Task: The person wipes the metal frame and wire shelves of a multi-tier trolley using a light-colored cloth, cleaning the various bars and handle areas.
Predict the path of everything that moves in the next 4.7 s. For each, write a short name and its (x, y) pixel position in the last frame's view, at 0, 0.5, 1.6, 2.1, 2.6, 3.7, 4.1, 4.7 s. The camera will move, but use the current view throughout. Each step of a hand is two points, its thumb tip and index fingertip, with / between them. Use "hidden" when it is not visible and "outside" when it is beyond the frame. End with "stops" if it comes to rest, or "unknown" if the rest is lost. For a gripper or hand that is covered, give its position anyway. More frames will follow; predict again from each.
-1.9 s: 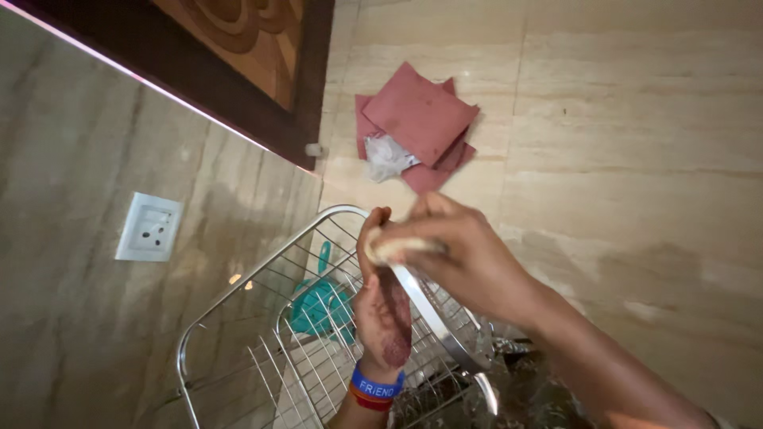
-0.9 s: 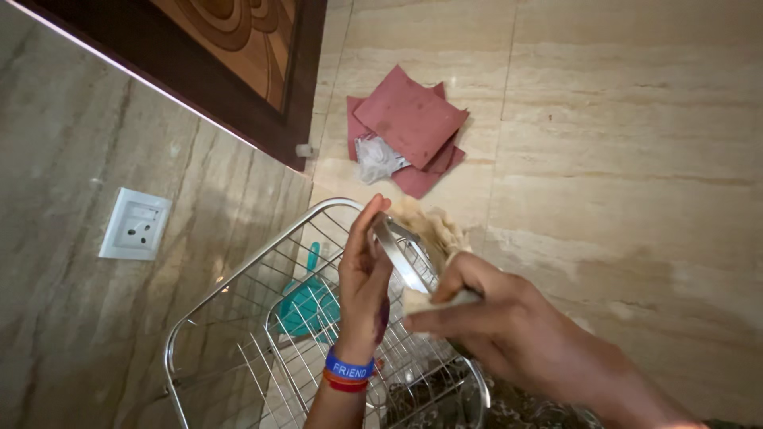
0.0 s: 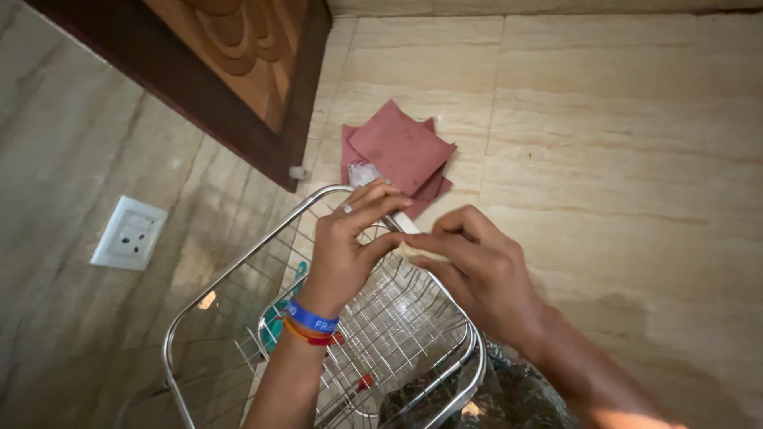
steel wire multi-tier trolley: (334, 334) (329, 313) (382, 314) (379, 413) outside outside outside outside
light beige cloth: (417, 253) (465, 303) (433, 319) outside outside outside outside outside
left hand: (405, 239)/(405, 197) (408, 228)/(398, 188) (421, 328)/(413, 330) outside/(455, 408) outside/(453, 428) outside outside outside
right hand: (420, 261)/(413, 235) (471, 314)/(461, 291) (441, 335)/(431, 314) (536, 345)/(543, 331) (535, 368)/(538, 359) (499, 416)/(491, 397) (491, 421)/(478, 394) outside

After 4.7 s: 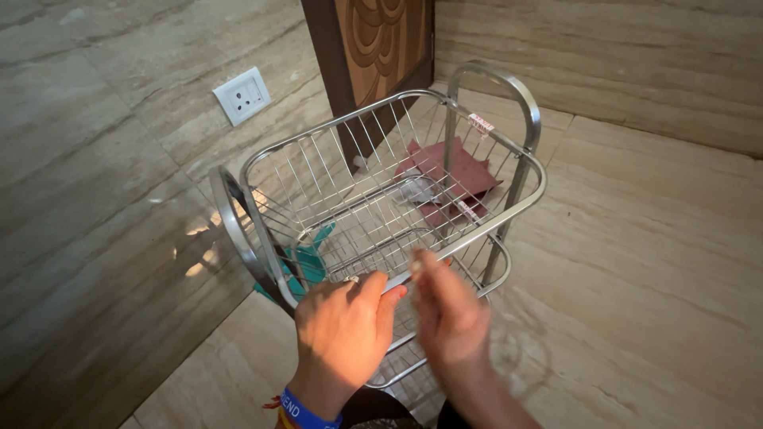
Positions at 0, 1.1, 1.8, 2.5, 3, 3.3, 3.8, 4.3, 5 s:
light beige cloth: (420, 269) (435, 355) (509, 331) (494, 320) (474, 321) (501, 269) (464, 337) (509, 215) (511, 296)
left hand: (398, 288)/(376, 300) (401, 292)/(377, 305) (398, 288)/(375, 303) (395, 293)/(378, 302) (386, 302)/(378, 285) (375, 307)/(377, 284) (373, 305)/(380, 285) (388, 300)/(375, 297) (416, 297)/(382, 302)
right hand: (423, 280)/(421, 251) (444, 281)/(440, 247) (409, 289)/(409, 265) (457, 255)/(457, 236) (527, 195)/(525, 181) (497, 219)/(501, 195) (477, 214)/(479, 209) (494, 207)/(498, 199) (526, 176)/(525, 180)

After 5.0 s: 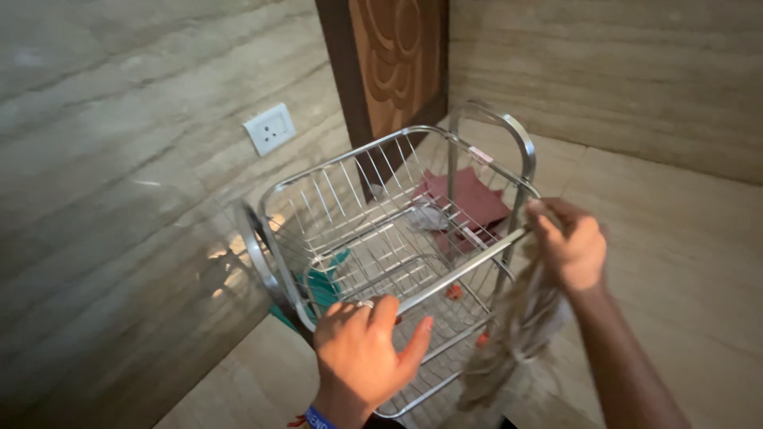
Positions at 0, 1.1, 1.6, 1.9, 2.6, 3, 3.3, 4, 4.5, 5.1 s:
light beige cloth: (520, 319) (479, 366) (422, 300) (441, 380) (439, 371) (464, 321) (451, 370) (505, 294) (422, 351) (517, 299)
left hand: (426, 316)/(394, 321) (360, 333)/(360, 324) (375, 333)/(374, 326) (377, 338)/(376, 331) (384, 334)/(385, 329) (387, 337)/(386, 329) (385, 334)/(386, 326) (412, 353)/(392, 329) (417, 355)/(396, 321) (411, 346)/(394, 328)
right hand: (532, 204)/(532, 207) (470, 258)/(469, 249) (417, 296)/(418, 282) (460, 269)/(461, 257) (401, 330)/(395, 318) (490, 231)/(483, 220) (418, 307)/(412, 296) (527, 196)/(522, 191) (418, 311)/(415, 296) (516, 191)/(516, 193)

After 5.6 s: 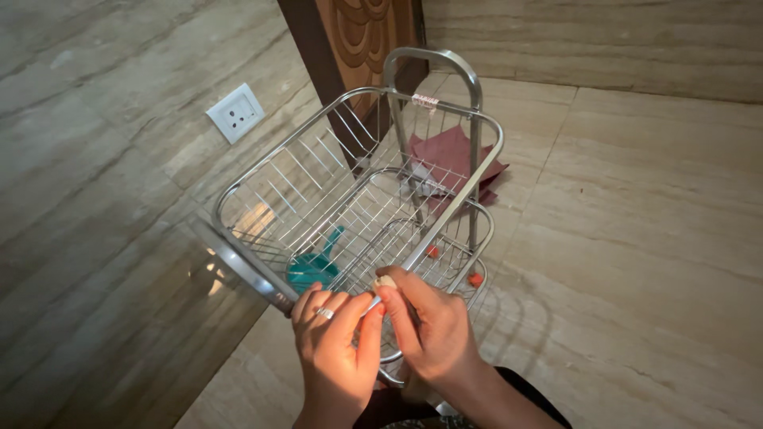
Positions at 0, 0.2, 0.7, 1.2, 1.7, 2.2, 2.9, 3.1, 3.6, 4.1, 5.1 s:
steel wire multi-tier trolley: (367, 224) (368, 221) (366, 222) (365, 216) (384, 218) (385, 202) (367, 208) (364, 205) (367, 211) (365, 224) (361, 224)
light beige cloth: (405, 340) (427, 371) (520, 216) (417, 265) (492, 304) (488, 196) (461, 284) (488, 272) (516, 256) (470, 338) (462, 343)
left hand: (380, 306)/(373, 298) (385, 305)/(377, 305) (389, 303)/(378, 302) (379, 292)/(369, 293) (412, 260)/(405, 235) (423, 238)/(425, 211) (417, 237)/(418, 213) (417, 236)/(419, 211) (409, 240)/(407, 220) (355, 309)/(341, 273) (400, 278)/(399, 257)
right hand: (384, 291)/(381, 276) (392, 275)/(399, 265) (494, 125)/(493, 126) (403, 246)/(403, 242) (514, 201)/(511, 195) (507, 133)/(499, 134) (461, 152)/(469, 150) (468, 124)/(477, 120) (436, 217)/(427, 187) (433, 213)/(432, 201) (424, 243)/(422, 221)

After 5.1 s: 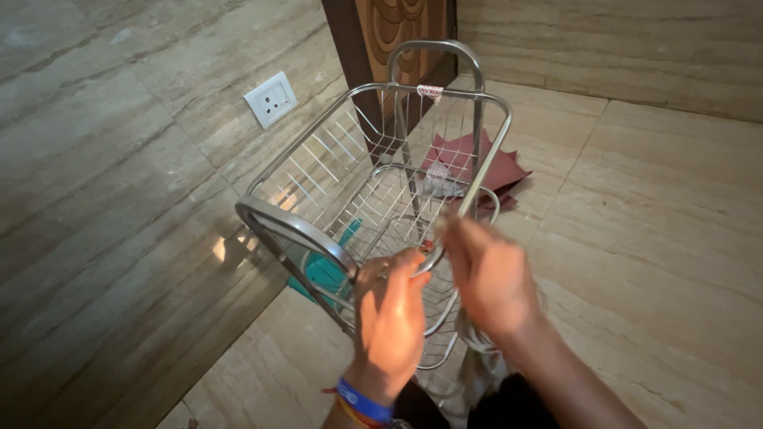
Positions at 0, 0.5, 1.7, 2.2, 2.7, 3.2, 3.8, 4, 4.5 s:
steel wire multi-tier trolley: (384, 214) (396, 214) (399, 209) (406, 209) (407, 202) stops
light beige cloth: (477, 340) (502, 332) (481, 322) (447, 332) (437, 325) (483, 304) (482, 236) (522, 346) (537, 235)
left hand: (419, 271)/(420, 249) (366, 285)/(323, 255) (449, 282)/(429, 251) (434, 276)/(425, 259) (444, 262)/(416, 256) (434, 251)/(415, 269) (424, 243)/(411, 259) (430, 244)/(416, 255) (431, 249)/(418, 260)
right hand: (444, 238)/(444, 216) (484, 233)/(486, 215) (510, 244)/(524, 227) (453, 288)/(450, 266) (459, 284)/(477, 271) (509, 213)/(509, 203) (481, 248)/(482, 228) (478, 248)/(484, 232) (508, 123)/(513, 117)

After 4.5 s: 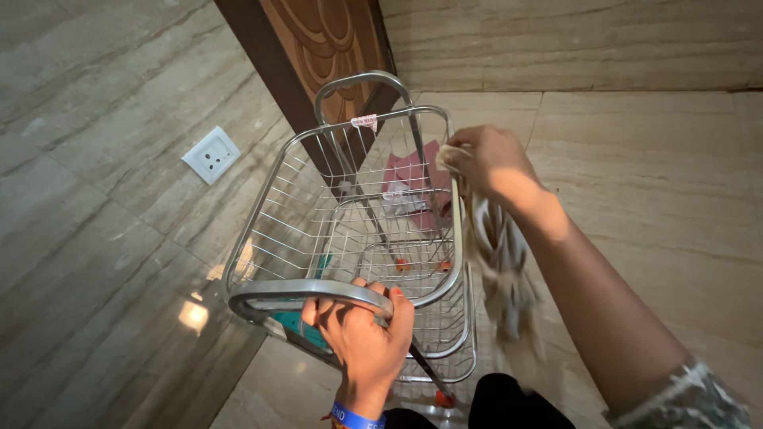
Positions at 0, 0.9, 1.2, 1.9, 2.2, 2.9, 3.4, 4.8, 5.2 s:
light beige cloth: (498, 250) (498, 349) (488, 233) (485, 364) (504, 317) (481, 210) hidden (497, 353) (461, 349)
left hand: (398, 290)/(389, 304) (398, 296)/(385, 320) (400, 296)/(386, 322) (401, 291)/(387, 306) (402, 292)/(386, 312) (401, 293)/(385, 306) (405, 291)/(380, 290) (444, 295)/(421, 299) (442, 297)/(420, 297)
right hand: (446, 151)/(450, 143) (446, 231)/(443, 218) (449, 149)/(450, 148) (453, 276)/(447, 256) (451, 206)/(445, 198) (446, 129)/(444, 126) (452, 313)/(429, 268) (479, 256)/(480, 228) (465, 303)/(453, 265)

